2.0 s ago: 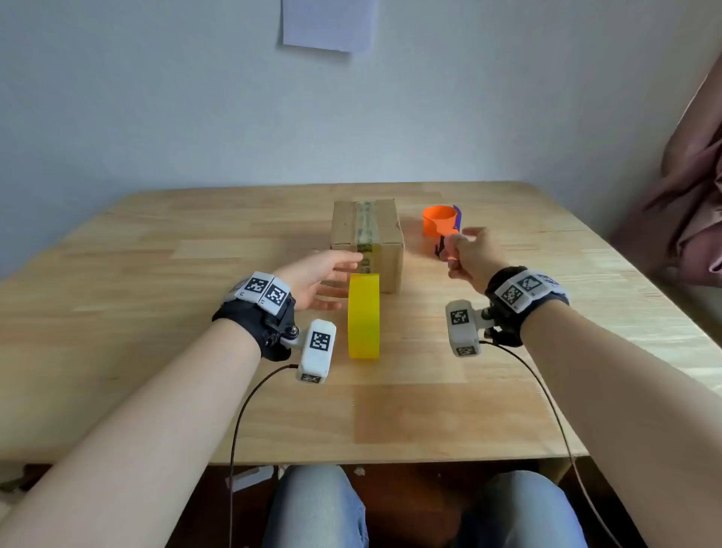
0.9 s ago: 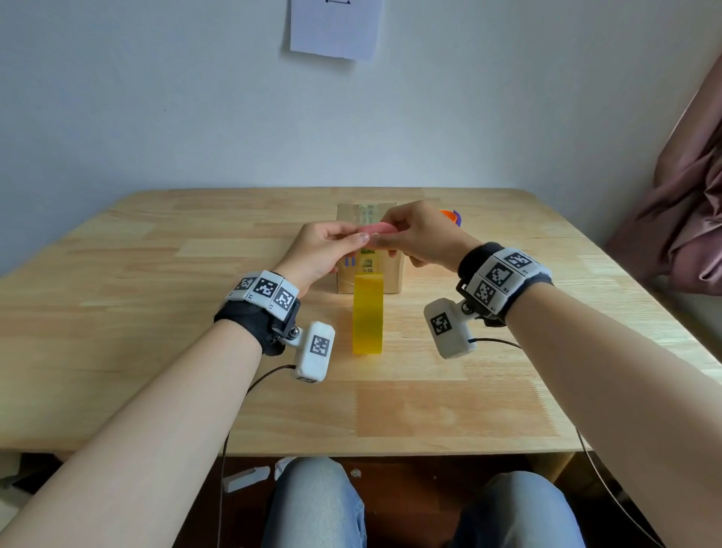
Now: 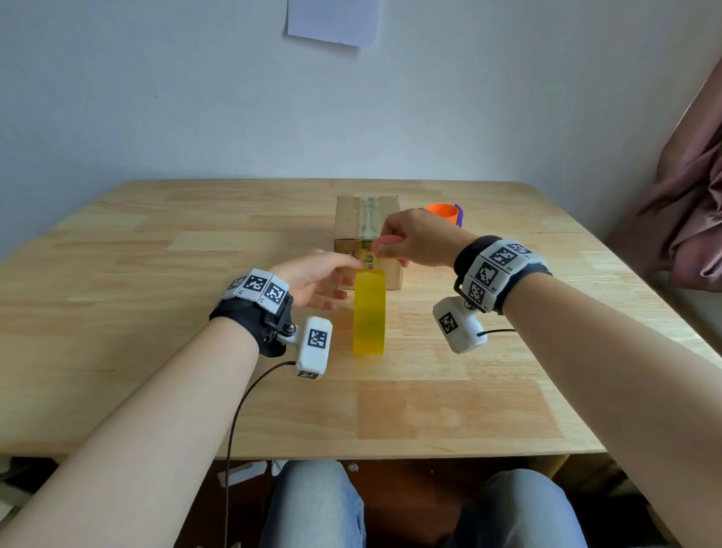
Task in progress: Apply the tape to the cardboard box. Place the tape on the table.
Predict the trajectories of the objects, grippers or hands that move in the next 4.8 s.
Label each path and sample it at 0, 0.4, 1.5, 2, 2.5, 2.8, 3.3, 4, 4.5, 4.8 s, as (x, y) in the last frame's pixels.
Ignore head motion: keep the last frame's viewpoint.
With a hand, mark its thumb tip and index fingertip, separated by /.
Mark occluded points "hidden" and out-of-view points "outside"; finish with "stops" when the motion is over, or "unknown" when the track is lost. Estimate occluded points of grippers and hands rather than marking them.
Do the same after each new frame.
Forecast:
yellow tape roll: (369, 312) (369, 316) (368, 317) (367, 319) (370, 318) (370, 317) (371, 320) (383, 322) (398, 323) (404, 335)
small pink box cutter: (387, 244) (374, 255) (373, 262) (372, 262) (398, 268) (436, 275) (457, 293) hidden hidden hidden
left hand: (368, 269)/(362, 276) (372, 282)/(369, 280) (374, 276)/(371, 275) (363, 271)/(362, 271) (363, 268)/(360, 270) (362, 270)/(364, 271) (363, 274)/(365, 272) (363, 273)/(362, 276) (386, 270)/(384, 273) (354, 253)/(355, 259)
right hand: (378, 248)/(388, 250) (367, 266)/(379, 261) (375, 268)/(379, 266) (370, 270)/(378, 266) (397, 276)/(401, 271) (430, 278)/(442, 286) (449, 290)/(468, 304) (367, 285)/(376, 305) (379, 283)/(388, 303) (389, 291)/(394, 312)

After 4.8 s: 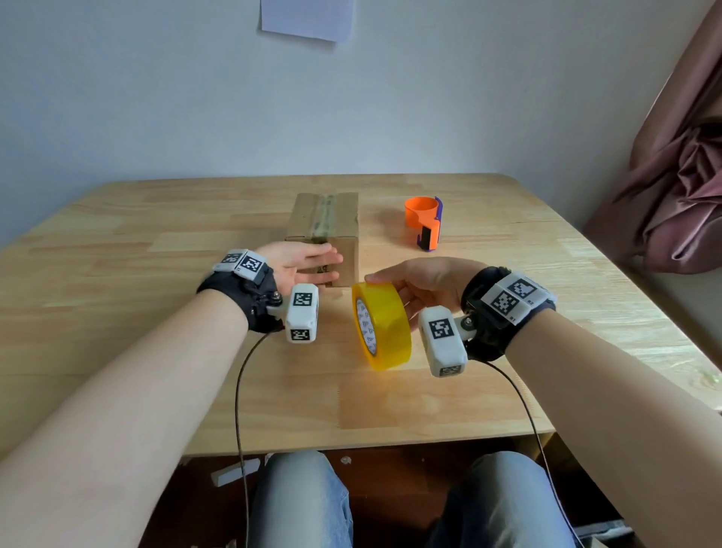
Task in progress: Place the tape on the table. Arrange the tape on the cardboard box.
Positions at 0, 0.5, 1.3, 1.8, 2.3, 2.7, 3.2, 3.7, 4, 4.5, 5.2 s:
yellow tape roll: (380, 325) (409, 283) (497, 289) (514, 282) (514, 282) (514, 282) (514, 282) (514, 282) (514, 282) (514, 282) (487, 291)
brown cardboard box: (323, 235) (323, 235) (323, 235) (372, 236) (366, 238) (366, 240) (366, 236) (368, 236) (369, 234) (369, 234) (361, 226)
left hand: (333, 248)/(335, 254) (347, 264)/(349, 273) (377, 271)/(376, 279) (375, 271)/(373, 278) (373, 270)/(373, 277) (345, 277)/(347, 285) (346, 244)/(349, 228) (370, 245)/(356, 226) (366, 255)/(354, 229) (365, 267)/(354, 231) (350, 237)/(333, 219)
right hand: (366, 284)/(373, 304) (392, 251)/(405, 265) (468, 293)/(495, 281) (356, 243)/(351, 242) (358, 253)/(357, 234) (358, 261)/(356, 235) (358, 270)/(368, 240) (367, 256)/(369, 230) (376, 271)/(369, 230) (373, 263)/(368, 230) (454, 276)/(475, 261)

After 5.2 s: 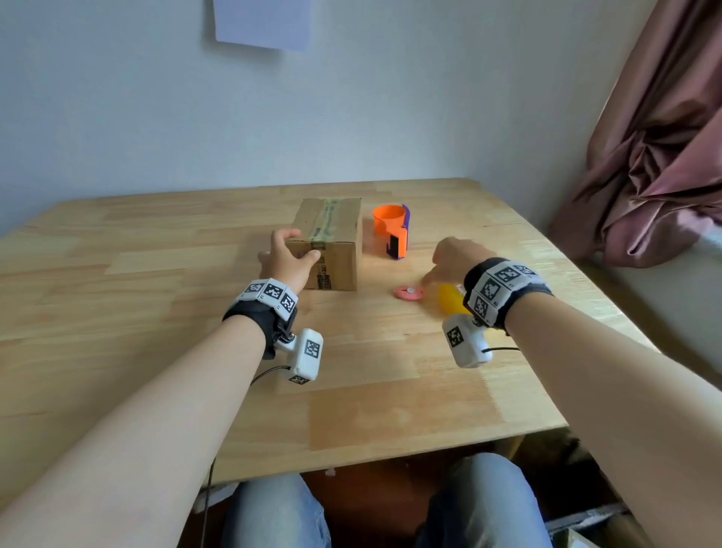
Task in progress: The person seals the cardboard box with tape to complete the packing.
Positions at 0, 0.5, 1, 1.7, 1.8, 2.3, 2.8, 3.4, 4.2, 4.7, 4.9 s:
yellow tape roll: (452, 298) (427, 288) (325, 296) (327, 298) (327, 297) (329, 297) (334, 300) (351, 302) (340, 307) stops
left hand: (316, 251)/(298, 233) (379, 269)/(377, 280) (345, 290)/(335, 286) (354, 266)/(340, 280) (349, 266)/(339, 283) (347, 263)/(336, 283) (346, 260)/(332, 266) (341, 248)/(342, 253) (331, 248)/(320, 239) (339, 260)/(337, 250) (342, 259)/(343, 248)
right hand: (421, 285)/(441, 269) (414, 263)/(417, 248) (328, 263)/(324, 251) (346, 254)/(349, 258) (347, 254)/(349, 257) (341, 249)/(342, 250) (339, 240)/(338, 242) (351, 248)/(340, 231) (339, 254)/(346, 256) (345, 255)/(349, 255) (346, 255)/(349, 255)

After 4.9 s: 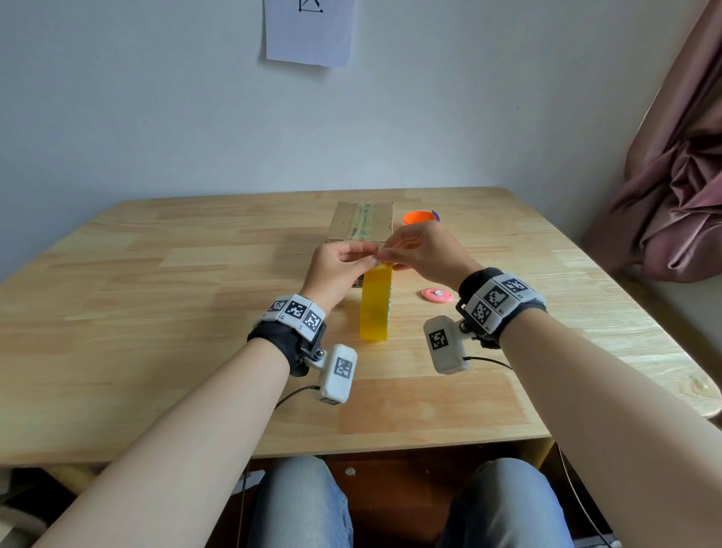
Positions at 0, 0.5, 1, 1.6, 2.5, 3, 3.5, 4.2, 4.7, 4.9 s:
yellow tape roll: (376, 302) (376, 303) (376, 302) (378, 301) (377, 303) (381, 303) (381, 309) (407, 273) (477, 263) (476, 273)
left hand: (376, 259)/(377, 248) (379, 257)/(377, 246) (378, 253)/(379, 253) (380, 251)/(383, 248) (377, 258)/(376, 255) (386, 274)/(381, 275) (380, 291)/(374, 292) (401, 261)/(394, 264) (399, 232)/(391, 222) (403, 241)/(388, 235)
right hand: (380, 254)/(382, 255) (380, 256)/(383, 257) (383, 251)/(387, 252) (382, 252)/(384, 248) (380, 255)/(380, 254) (385, 249)/(384, 254) (378, 263)/(379, 266) (390, 235)/(405, 248) (451, 265)/(478, 256) (449, 277)/(476, 267)

